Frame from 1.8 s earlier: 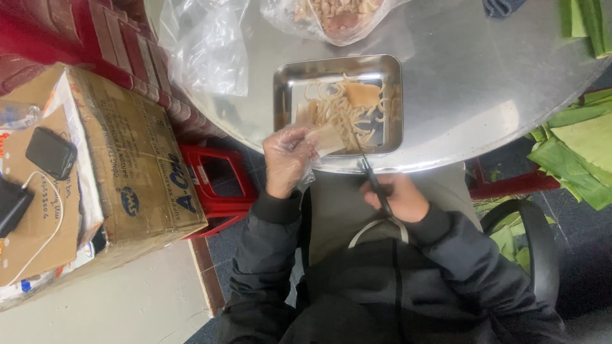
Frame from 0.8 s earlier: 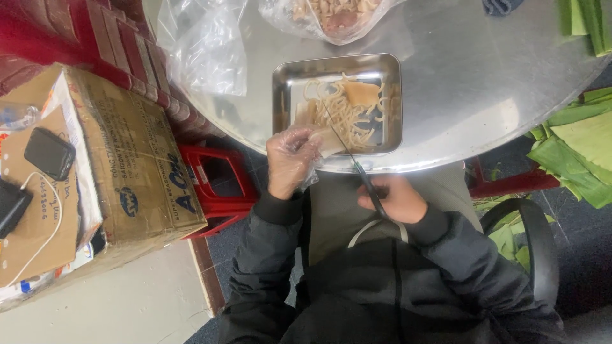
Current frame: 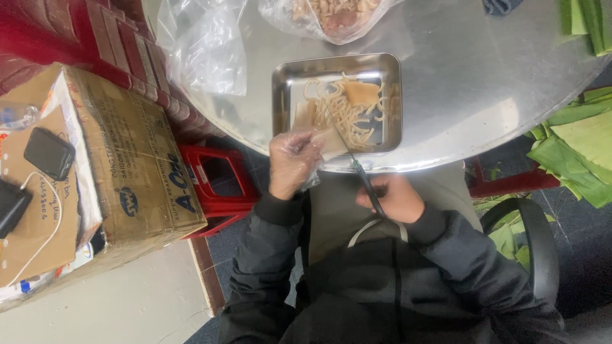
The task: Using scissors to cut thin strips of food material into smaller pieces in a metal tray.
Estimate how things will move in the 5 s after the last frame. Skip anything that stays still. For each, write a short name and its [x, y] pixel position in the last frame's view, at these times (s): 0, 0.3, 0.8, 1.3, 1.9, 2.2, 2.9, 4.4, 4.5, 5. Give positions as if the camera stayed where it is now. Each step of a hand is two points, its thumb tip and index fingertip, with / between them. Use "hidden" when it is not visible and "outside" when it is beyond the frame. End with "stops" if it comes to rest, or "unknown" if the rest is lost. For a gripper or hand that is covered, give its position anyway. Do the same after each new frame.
left hand: [326, 140]/[325, 131] [327, 140]/[327, 136] [318, 134]/[314, 124] [322, 137]/[320, 128] [322, 135]/[320, 128] [320, 136]/[318, 129] [326, 133]/[322, 131] [314, 131]/[317, 135] [325, 136]/[325, 133] [316, 135]/[319, 134]

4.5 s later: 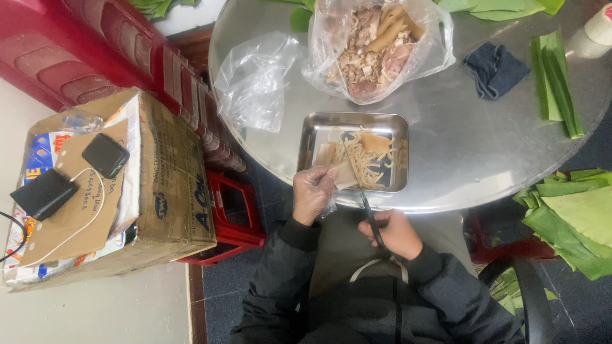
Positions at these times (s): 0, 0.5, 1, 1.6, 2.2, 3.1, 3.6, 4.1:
left hand: [343, 172]/[343, 169] [336, 169]/[338, 169] [338, 172]/[340, 172] [340, 173]/[342, 173] [337, 169]/[339, 168] [329, 168]/[333, 169] [339, 173]/[342, 175] [334, 171]/[335, 172]
right hand: [352, 225]/[364, 234] [354, 232]/[364, 237] [352, 229]/[365, 240] [351, 227]/[363, 238] [350, 233]/[357, 238] [351, 235]/[369, 248] [350, 228]/[363, 239] [354, 229]/[364, 237]

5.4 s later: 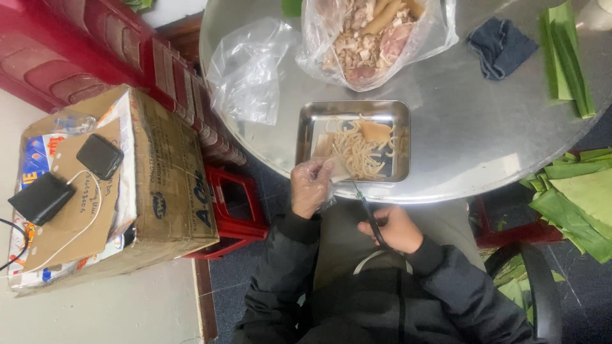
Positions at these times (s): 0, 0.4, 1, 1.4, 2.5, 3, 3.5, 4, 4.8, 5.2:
left hand: [336, 162]/[338, 163] [341, 169]/[344, 170] [340, 167]/[344, 169] [329, 157]/[332, 160] [337, 165]/[337, 167] [340, 162]/[345, 161] [328, 160]/[337, 161] [337, 168]/[338, 178] [331, 162]/[332, 162] [329, 163]/[329, 160]
right hand: [354, 227]/[369, 235] [355, 221]/[370, 229] [355, 220]/[370, 232] [356, 221]/[364, 225] [353, 221]/[361, 219] [355, 221]/[370, 231] [353, 225]/[369, 235] [353, 222]/[368, 233] [350, 226]/[359, 229] [350, 227]/[359, 232]

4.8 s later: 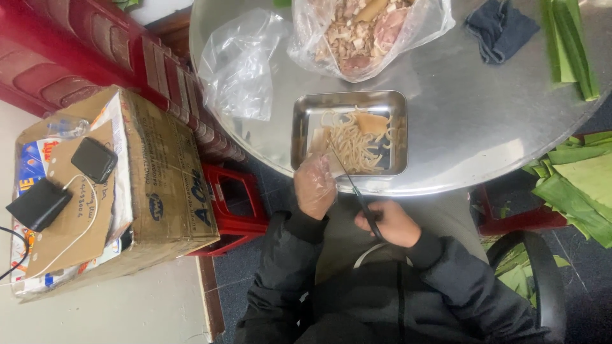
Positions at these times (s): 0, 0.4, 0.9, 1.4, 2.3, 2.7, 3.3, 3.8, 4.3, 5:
left hand: [327, 157]/[328, 157] [325, 158]/[325, 155] [325, 155]/[325, 154] [321, 158]/[323, 160] [325, 157]/[324, 155] [329, 156]/[329, 157] [334, 148]/[331, 143] [329, 159]/[328, 153] [327, 153]/[328, 154] [334, 148]/[332, 144]
right hand: [349, 221]/[358, 223] [349, 222]/[359, 226] [349, 223]/[360, 227] [350, 224]/[360, 227] [350, 223]/[368, 234] [349, 221]/[366, 232] [353, 216]/[366, 226] [349, 220]/[359, 224] [351, 221]/[367, 231] [351, 213]/[365, 224]

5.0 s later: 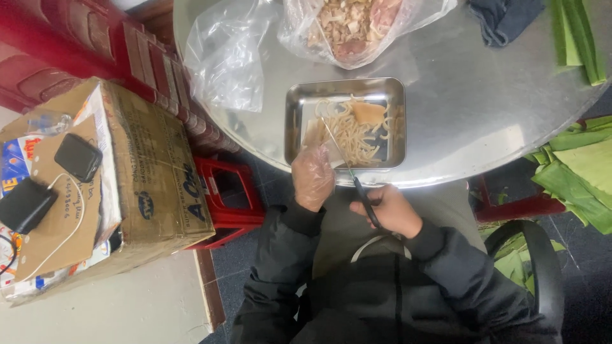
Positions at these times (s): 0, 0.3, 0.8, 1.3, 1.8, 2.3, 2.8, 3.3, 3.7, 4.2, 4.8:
black-handled scissors: [356, 182] [355, 181] [357, 177] [367, 190] [366, 179] [360, 183] [360, 184] [359, 183] [359, 178] stops
flat pale piece of pork skin: [334, 155] [334, 155] [334, 146] [340, 142] [341, 141] [333, 143] [330, 144] [326, 138] [326, 136] [330, 139] [336, 146]
left hand: [329, 141]/[326, 136] [330, 144]/[328, 138] [327, 138]/[324, 115] [329, 139]/[326, 121] [328, 132]/[332, 141] [322, 138]/[324, 148] [318, 138]/[317, 155] [315, 126]/[312, 102] [315, 125]/[318, 104] [323, 126]/[327, 110] [325, 138]/[326, 149]
right hand: [347, 207]/[362, 218] [348, 209]/[363, 218] [354, 207]/[359, 208] [370, 225]/[362, 216] [374, 219]/[367, 206] [367, 219]/[363, 209] [368, 222]/[365, 212] [369, 222]/[367, 213] [362, 215]/[370, 214] [358, 210]/[365, 208] [360, 208]/[368, 209]

